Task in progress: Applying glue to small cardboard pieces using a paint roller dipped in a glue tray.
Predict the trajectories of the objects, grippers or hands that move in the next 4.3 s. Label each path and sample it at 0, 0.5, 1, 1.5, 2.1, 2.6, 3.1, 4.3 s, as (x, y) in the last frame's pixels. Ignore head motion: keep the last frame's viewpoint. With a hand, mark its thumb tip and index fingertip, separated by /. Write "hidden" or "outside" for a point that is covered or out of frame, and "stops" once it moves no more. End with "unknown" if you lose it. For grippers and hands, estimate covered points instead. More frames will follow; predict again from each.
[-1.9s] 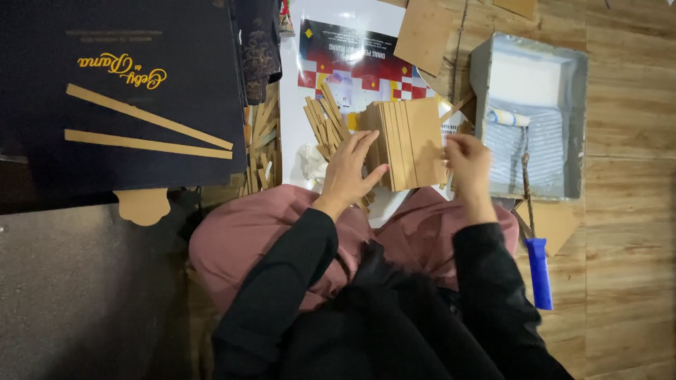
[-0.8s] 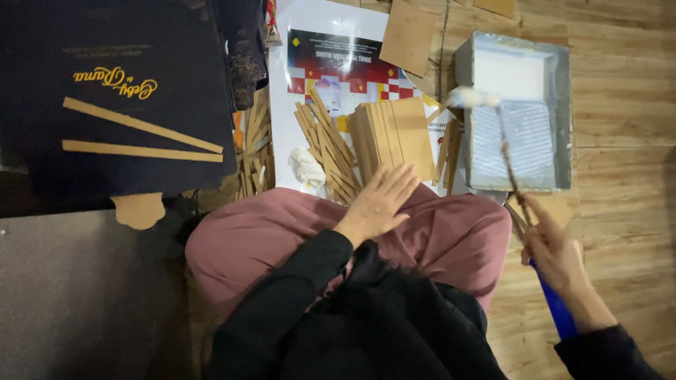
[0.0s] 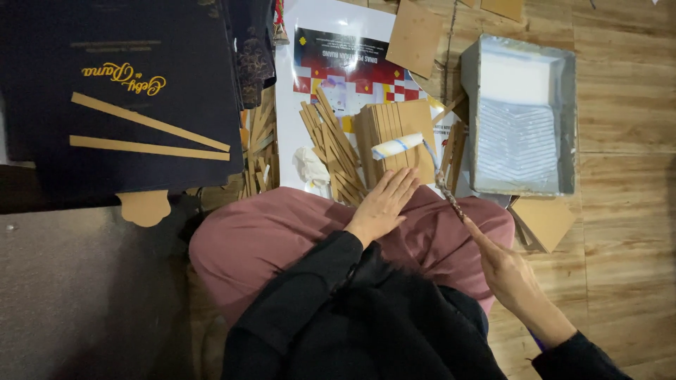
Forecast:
paint roller with blue handle: (454, 203) (439, 176) (437, 169) (453, 213) (458, 232) (462, 244) (458, 255) (516, 189)
left hand: (406, 218)/(420, 179) (404, 219)/(419, 182) (404, 220)/(419, 182) (416, 232)/(429, 199) (351, 164)/(361, 160) (344, 162)/(355, 158) (334, 159)/(345, 151) (371, 158)/(372, 153)
right hand: (485, 252)/(470, 220) (467, 230)/(450, 194) (466, 222)/(447, 184) (479, 274)/(462, 231) (483, 298)/(469, 253) (492, 309)/(473, 266) (498, 323)/(478, 282) (447, 170)/(440, 160)

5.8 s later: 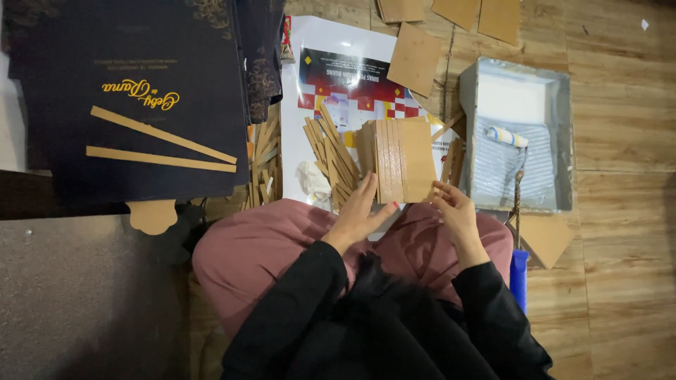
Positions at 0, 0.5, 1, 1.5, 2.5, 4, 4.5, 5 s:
paint roller with blue handle: (517, 211) (517, 211) (517, 211) (517, 211) (517, 211) (538, 208) (531, 184) (536, 220)
cardboard piece topped with strips: (406, 160) (406, 161) (392, 141) (223, 19) (189, 23) stops
left hand: (400, 203)/(374, 174) (393, 198)/(374, 171) (340, 170)/(354, 162) (333, 165)/(354, 159) (389, 201)/(375, 164) (391, 201)/(387, 170) (390, 202)/(388, 170) (390, 202)/(386, 179)
right hand: (433, 200)/(432, 184) (433, 206)/(435, 192) (422, 193)/(423, 178) (290, 87)/(290, 66) (434, 184)/(442, 162) (543, 231)/(537, 211) (538, 197)/(529, 175) (552, 244)/(537, 219)

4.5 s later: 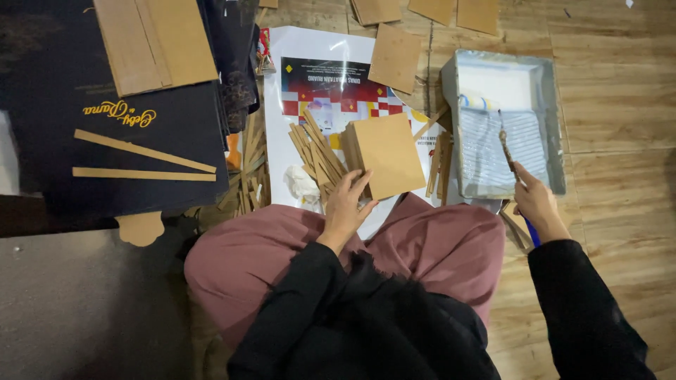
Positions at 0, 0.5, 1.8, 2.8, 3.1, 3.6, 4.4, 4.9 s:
paint roller with blue handle: (514, 172) (524, 207) (460, 240) (417, 182) (443, 245) (442, 255) (454, 232) (459, 255)
left hand: (376, 201)/(370, 170) (376, 201)/(370, 179) (376, 197)/(375, 206) (345, 190)/(355, 184) (302, 179)/(302, 171) (301, 179)/(302, 170) (312, 179)/(314, 172) (312, 179)/(315, 173)
right hand: (522, 185)/(514, 163) (542, 230)/(526, 207) (491, 297)/(469, 258) (446, 226)/(422, 185) (473, 309)/(456, 264) (479, 320)/(456, 273) (479, 286)/(463, 245) (479, 313)/(466, 266)

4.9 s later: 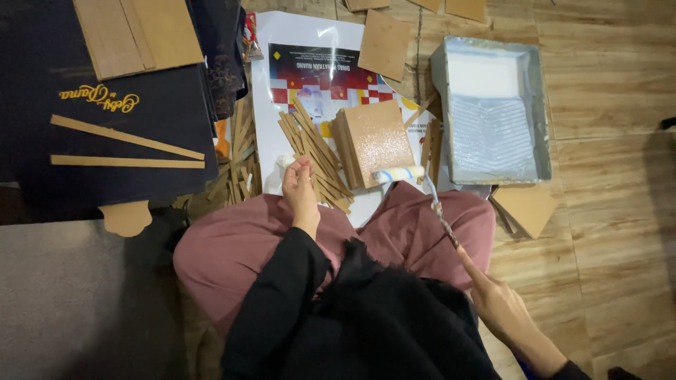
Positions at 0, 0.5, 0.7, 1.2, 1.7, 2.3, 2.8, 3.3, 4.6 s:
paint roller with blue handle: (452, 237) (517, 183) (508, 180) (501, 176) stops
left hand: (304, 166)/(307, 160) (343, 174)/(348, 164) (353, 175)/(353, 161) (360, 175)/(358, 160) (351, 172)/(355, 161) (350, 172)/(351, 160) (353, 174)/(354, 168) (350, 175)/(351, 169) (350, 182)/(351, 172)
right hand: (472, 293)/(459, 248) (522, 206)/(520, 189) (506, 189)/(512, 183) (427, 173)/(419, 165) (418, 183)/(418, 179) (416, 185)/(415, 182) (410, 184)/(408, 182) stops

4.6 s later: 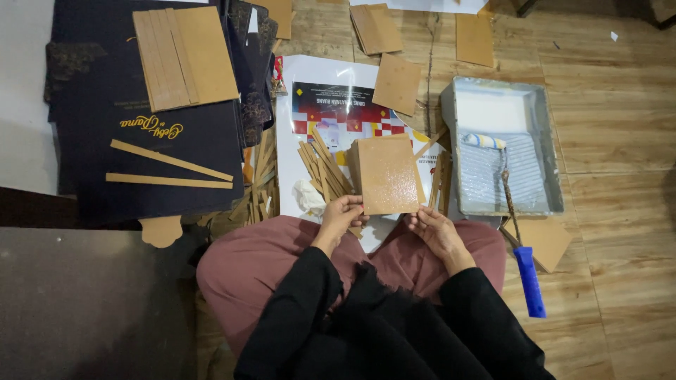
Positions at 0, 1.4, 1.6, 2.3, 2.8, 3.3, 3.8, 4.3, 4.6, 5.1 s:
brown rectangular cardboard piece: (388, 175) (427, 21) stops
brown rectangular cardboard piece: (397, 83) (397, 83) (397, 83) (397, 83) (391, 81) (406, 78) (377, 4) (328, 19) stops
left hand: (362, 208)/(363, 198) (357, 186)/(364, 184) (359, 187)/(363, 185) (350, 191)/(354, 188) (353, 189)/(355, 188) (356, 189)/(359, 187) (358, 187)/(363, 184) (360, 190)/(361, 187) (362, 196)/(359, 191) (320, 89)/(296, 60)
right hand: (419, 212)/(417, 208) (435, 120)/(430, 112) (427, 160)/(421, 155) (409, 122)/(408, 124) (405, 111)/(405, 114) (422, 109)/(424, 113) (406, 39)/(406, 34) (426, 103)/(424, 92) (463, 182)/(460, 174) (489, 227)/(509, 209)

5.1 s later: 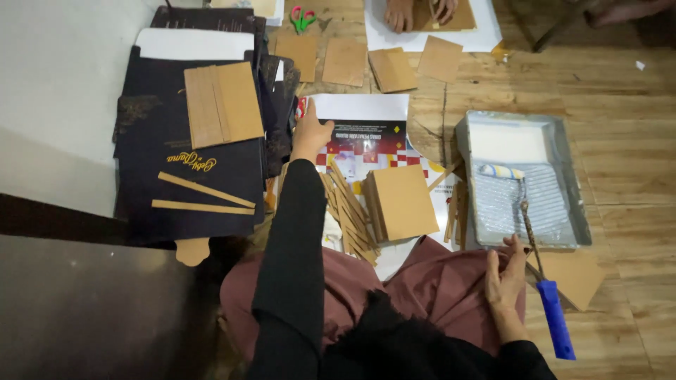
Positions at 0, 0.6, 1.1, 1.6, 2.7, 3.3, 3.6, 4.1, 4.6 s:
left hand: (328, 122)/(309, 98) (338, 126)/(313, 100) (349, 147)/(338, 133) (365, 239)/(371, 234) (373, 239)/(374, 225) (327, 138)/(310, 108) (354, 177)/(339, 153) (382, 255)/(376, 231) (382, 255)/(377, 233)
right hand: (496, 253)/(516, 235) (489, 250)/(515, 230) (487, 249)/(513, 230) (463, 242)/(470, 229) (433, 237)/(442, 222) (433, 234)/(449, 218) (434, 232)/(440, 219) stops

